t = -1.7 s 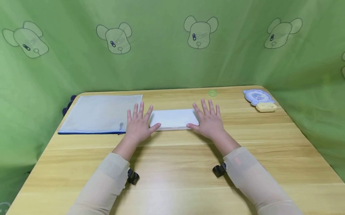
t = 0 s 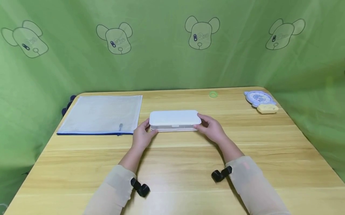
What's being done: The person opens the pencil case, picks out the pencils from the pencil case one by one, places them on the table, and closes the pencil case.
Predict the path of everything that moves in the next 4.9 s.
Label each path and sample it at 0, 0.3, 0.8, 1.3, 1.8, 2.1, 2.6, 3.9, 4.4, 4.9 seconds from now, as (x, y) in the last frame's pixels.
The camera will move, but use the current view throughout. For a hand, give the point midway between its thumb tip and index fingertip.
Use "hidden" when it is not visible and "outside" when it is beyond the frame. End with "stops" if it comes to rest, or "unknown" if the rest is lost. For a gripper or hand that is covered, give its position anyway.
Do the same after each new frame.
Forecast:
white pencil case: (175, 121) (175, 121) (175, 120) (175, 116) (175, 113) stops
right hand: (204, 119) (204, 116) (205, 107) (206, 98) (205, 95) (205, 94) (205, 94) (190, 115) stops

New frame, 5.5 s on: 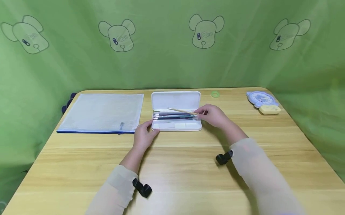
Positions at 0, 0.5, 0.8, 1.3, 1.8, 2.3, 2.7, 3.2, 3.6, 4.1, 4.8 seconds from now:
yellow pencil: (187, 112) (219, 115) (233, 118) (243, 121) stops
teal pencil: hidden hidden hidden hidden hidden hidden hidden (176, 117) (176, 117) (176, 117) (183, 111)
right hand: (205, 114) (235, 118) (247, 120) (254, 122) (252, 119) (232, 114) (209, 112) (194, 113) (190, 115) (189, 116) (197, 112)

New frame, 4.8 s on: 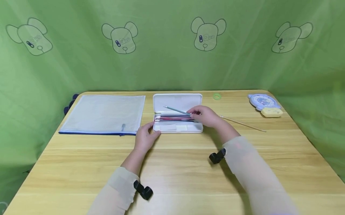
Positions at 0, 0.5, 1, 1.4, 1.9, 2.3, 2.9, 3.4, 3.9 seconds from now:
teal pencil: (184, 113) (205, 113) (232, 121) (241, 126) stops
right hand: (198, 114) (219, 115) (243, 122) (250, 126) (250, 127) (247, 123) (222, 116) (201, 118) (195, 122)

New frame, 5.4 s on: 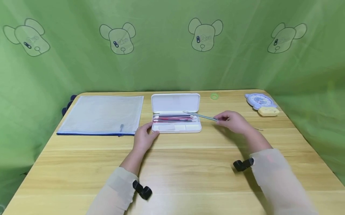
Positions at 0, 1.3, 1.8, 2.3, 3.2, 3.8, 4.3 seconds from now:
teal pencil: (204, 117) (236, 127) stops
right hand: (223, 120) (253, 130) (252, 130) (242, 124) (203, 117) (193, 120) (195, 120)

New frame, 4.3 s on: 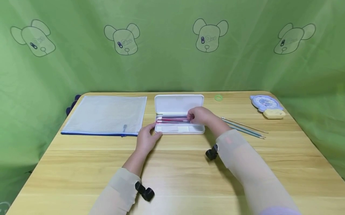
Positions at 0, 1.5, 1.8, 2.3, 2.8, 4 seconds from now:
dark blue pencil: (179, 122) (180, 120) (182, 119) (197, 115) (227, 121) (241, 134)
right hand: (199, 122) (198, 122) (201, 120) (217, 118) (244, 125) (260, 138)

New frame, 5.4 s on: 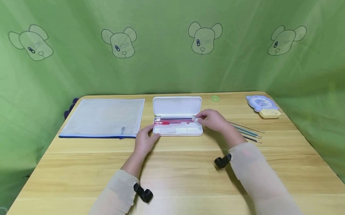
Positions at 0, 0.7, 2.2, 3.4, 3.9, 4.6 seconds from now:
red pencil: (177, 121) (177, 121) (187, 114) (236, 134) stops
right hand: (205, 119) (198, 121) (210, 118) (257, 140) (258, 142) (255, 137)

